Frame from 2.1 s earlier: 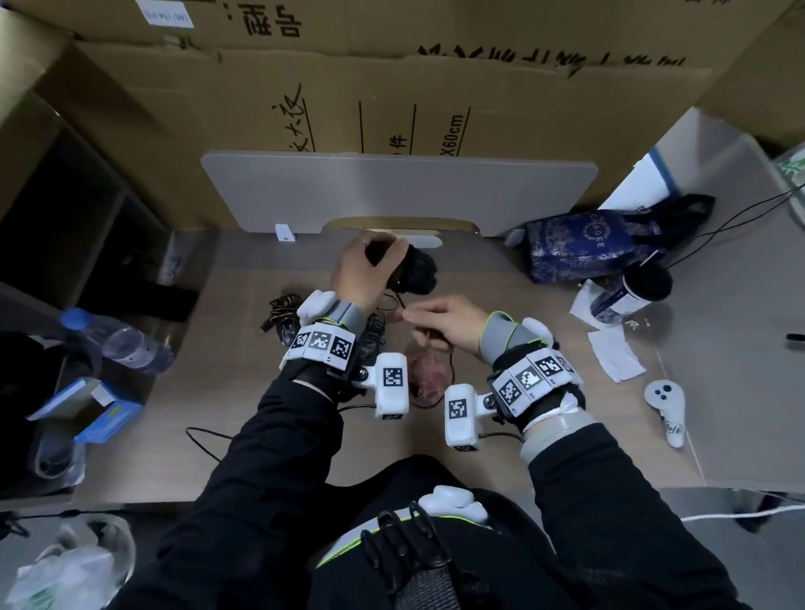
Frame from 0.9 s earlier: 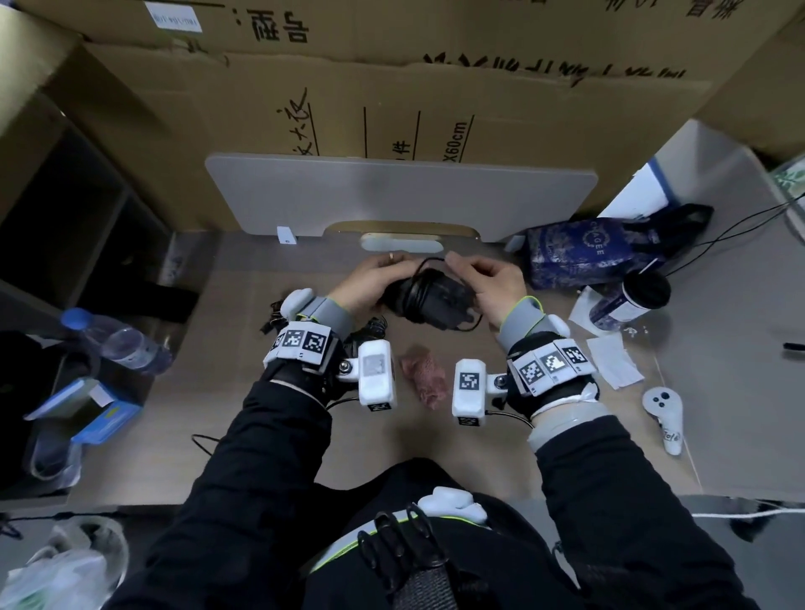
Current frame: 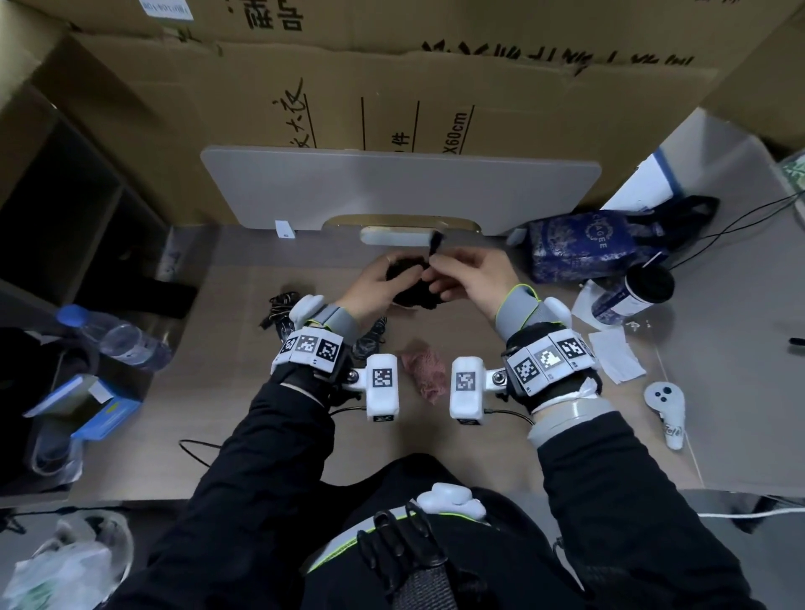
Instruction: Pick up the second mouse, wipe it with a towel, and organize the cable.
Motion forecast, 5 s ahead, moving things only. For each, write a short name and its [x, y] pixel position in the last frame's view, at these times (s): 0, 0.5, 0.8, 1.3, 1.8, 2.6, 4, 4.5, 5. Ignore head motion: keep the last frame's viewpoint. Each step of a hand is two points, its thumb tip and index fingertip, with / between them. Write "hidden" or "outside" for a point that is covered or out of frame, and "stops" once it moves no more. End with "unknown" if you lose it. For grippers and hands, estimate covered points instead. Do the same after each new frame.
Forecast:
black wired mouse: [413, 284] [413, 297] [386, 333] [386, 341] [417, 322] [419, 302] [430, 278] [422, 278] [384, 260]
small pink towel: [425, 370] [425, 370] [425, 366] [427, 332] [428, 293] [438, 272] [466, 267] [456, 295] [419, 291]
left hand: [424, 271]/[426, 264] [402, 285]/[399, 286] [376, 323]/[377, 331] [376, 337]/[376, 338] [415, 293]/[410, 321] [413, 277]/[423, 295] [433, 252]/[424, 279] [407, 252]/[403, 274] [383, 251]/[378, 266]
right hand: [433, 258]/[431, 265] [460, 275]/[453, 274] [418, 354]/[422, 359] [429, 334]/[435, 335] [426, 282]/[427, 282] [433, 269]/[439, 266] [449, 253]/[454, 281] [459, 267]/[444, 275] [409, 317]/[430, 300]

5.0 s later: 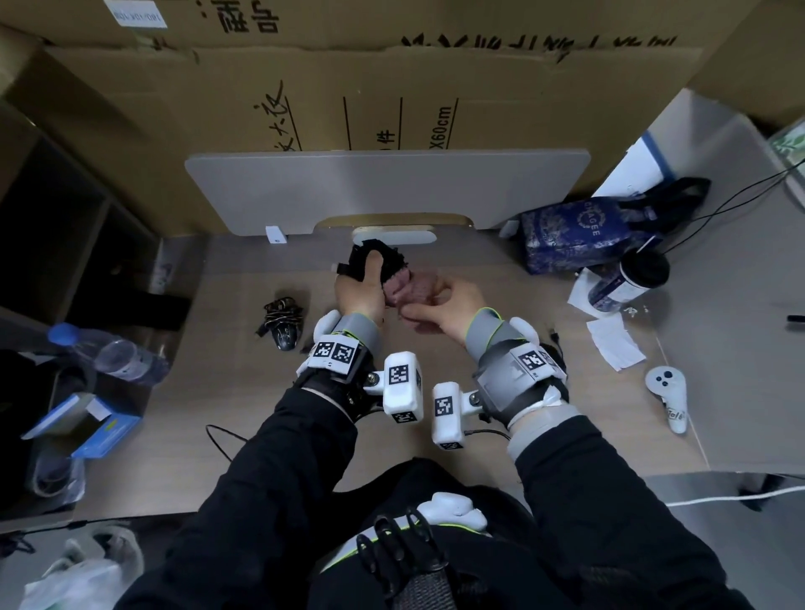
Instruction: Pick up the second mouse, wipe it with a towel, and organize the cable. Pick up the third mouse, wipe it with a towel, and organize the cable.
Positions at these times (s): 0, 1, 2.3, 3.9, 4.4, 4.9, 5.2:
black wired mouse: [375, 260] [411, 264] [510, 357] [498, 352] stops
small pink towel: [413, 289] [427, 311] [419, 355] hidden [397, 356] [400, 372] [422, 330]
glossy black patterned wired mouse: [372, 322] [372, 322] [372, 322] [366, 322] [361, 343] [359, 363] [386, 338]
left hand: [373, 251]/[370, 266] [399, 237]/[397, 254] [501, 347]/[497, 351] [309, 344]/[312, 347] [347, 330]/[360, 338] [345, 348]/[362, 357] [375, 320]/[386, 333]
right hand: [403, 316]/[423, 298] [418, 288]/[430, 287] [514, 359]/[515, 358] [349, 343]/[386, 313] [380, 323]/[382, 307] [395, 368]/[393, 370] [429, 323]/[413, 318]

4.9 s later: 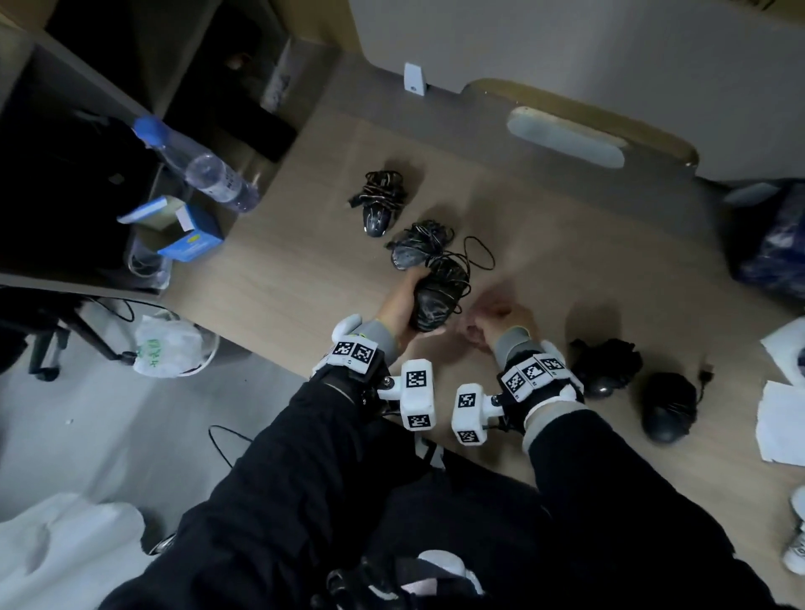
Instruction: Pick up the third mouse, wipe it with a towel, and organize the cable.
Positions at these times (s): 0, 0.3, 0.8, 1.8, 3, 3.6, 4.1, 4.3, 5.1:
small pink towel: [479, 322] [533, 299] [631, 353] [765, 314] [678, 286] [737, 294] [675, 316] [673, 319] [631, 304]
glossy black patterned wired mouse: [438, 294] [482, 290] [571, 300] [503, 259] [594, 305] [595, 315] [612, 367] [610, 367] [609, 356]
left hand: [430, 272]/[445, 288] [478, 264]/[486, 279] [567, 255]/[567, 278] [512, 225]/[519, 230] [605, 253]/[616, 258] [587, 268]/[628, 285] [645, 297]/[667, 330] [637, 303]/[656, 335] [578, 247]/[685, 310]
right hand: [476, 317]/[473, 317] [546, 295]/[530, 279] [584, 351]/[595, 329] [775, 280]/[757, 279] [664, 289]/[672, 264] [754, 276]/[760, 234] [654, 314]/[652, 266] [655, 301]/[653, 264] [626, 317]/[632, 302]

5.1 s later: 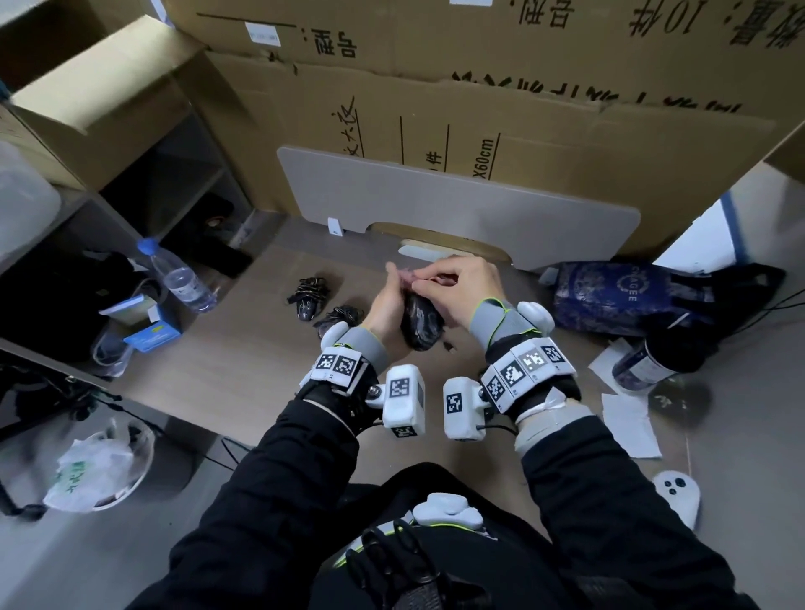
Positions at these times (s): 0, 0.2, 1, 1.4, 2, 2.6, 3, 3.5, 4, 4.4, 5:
small pink towel: [411, 277] [400, 290] [432, 297] [408, 299] [398, 298] [429, 296] [421, 342] [432, 360] [448, 343] [442, 291] [437, 301]
glossy black patterned wired mouse: [421, 319] [414, 313] [408, 308] [385, 279] [387, 268] [418, 332] [396, 312] [397, 307] [405, 296] [407, 301] [417, 319]
left hand: [392, 262]/[450, 286] [385, 258]/[433, 282] [397, 263]/[427, 277] [370, 264]/[401, 267] [367, 251]/[411, 263] [405, 267]/[444, 299] [381, 275]/[406, 287] [382, 278]/[405, 295] [383, 264]/[416, 280] [389, 281]/[410, 280] [395, 257]/[449, 287]
right hand: [412, 285]/[413, 277] [402, 300]/[403, 288] [426, 285]/[422, 271] [410, 297]/[410, 283] [410, 313]/[413, 306] [422, 289]/[418, 284] [405, 336]/[391, 331] [424, 355]/[413, 354] [439, 323]/[431, 320] [455, 275]/[441, 258] [436, 281]/[421, 276]

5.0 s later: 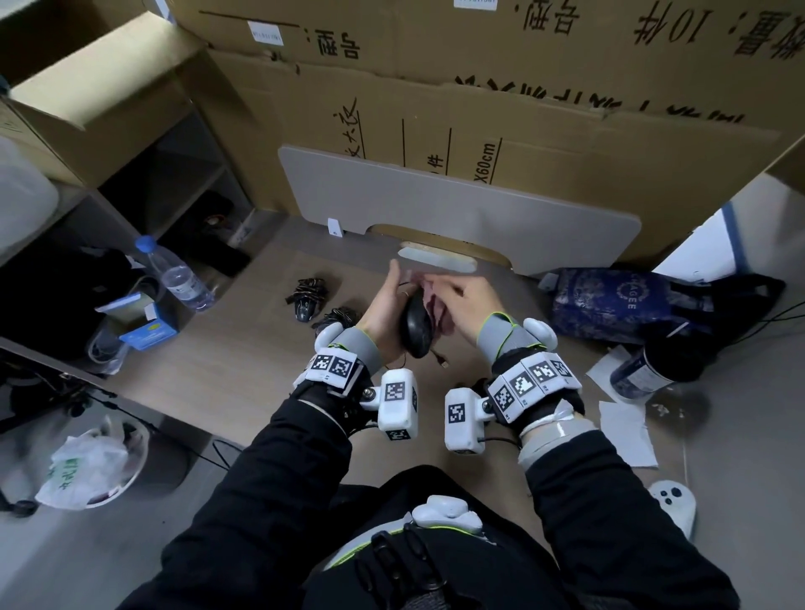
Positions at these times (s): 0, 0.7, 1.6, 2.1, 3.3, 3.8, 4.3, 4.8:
small pink towel: [436, 306] [438, 318] [409, 292] [461, 299] [466, 291] [441, 301] [445, 285] [401, 306]
glossy black patterned wired mouse: [416, 323] [404, 309] [410, 327] [421, 312] [425, 319] [411, 316] [416, 306] [398, 289]
left hand: [396, 261]/[449, 292] [387, 272]/[414, 298] [400, 269]/[437, 302] [411, 266]/[444, 296] [412, 272]/[453, 319] [402, 277]/[423, 300] [413, 272]/[433, 288] [384, 275]/[429, 299]
right hand: [437, 286]/[422, 280] [445, 310]/[435, 306] [410, 295]/[411, 282] [459, 263]/[449, 277] [449, 266]/[448, 288] [429, 290]/[429, 287] [443, 262]/[436, 272] [404, 323]/[411, 312]

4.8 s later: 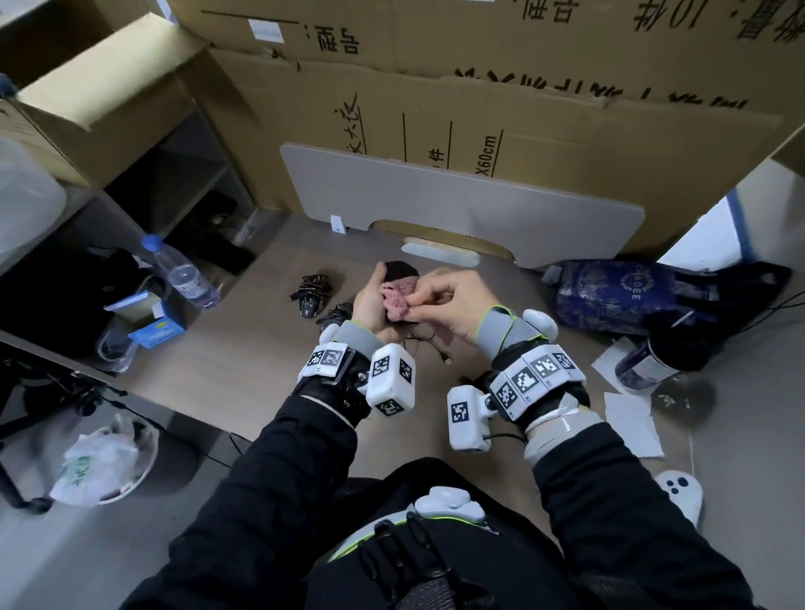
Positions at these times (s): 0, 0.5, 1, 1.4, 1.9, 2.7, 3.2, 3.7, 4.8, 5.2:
small pink towel: [401, 297] [432, 293] [431, 303] [446, 293] [411, 294] [419, 279] [440, 322] [465, 296] [470, 301] [434, 294]
glossy black patterned wired mouse: [399, 282] [397, 284] [407, 294] [411, 282] [397, 289] [422, 307] [423, 330] [417, 317] [420, 313] [415, 320]
left hand: [384, 268]/[430, 290] [370, 259]/[400, 272] [396, 261]/[418, 278] [391, 257]/[406, 276] [410, 267]/[412, 288] [398, 272]/[435, 278] [413, 272]/[454, 289] [421, 279]/[434, 289] [428, 301]/[435, 300] [435, 293]/[435, 290]
right hand: [404, 314]/[412, 303] [422, 287]/[426, 261] [423, 278]/[434, 284] [451, 259]/[453, 261] [412, 308]/[424, 297] [417, 290]/[424, 281] [424, 285]/[425, 274] [481, 272]/[475, 271] [462, 271]/[484, 265] [417, 281]/[422, 276]

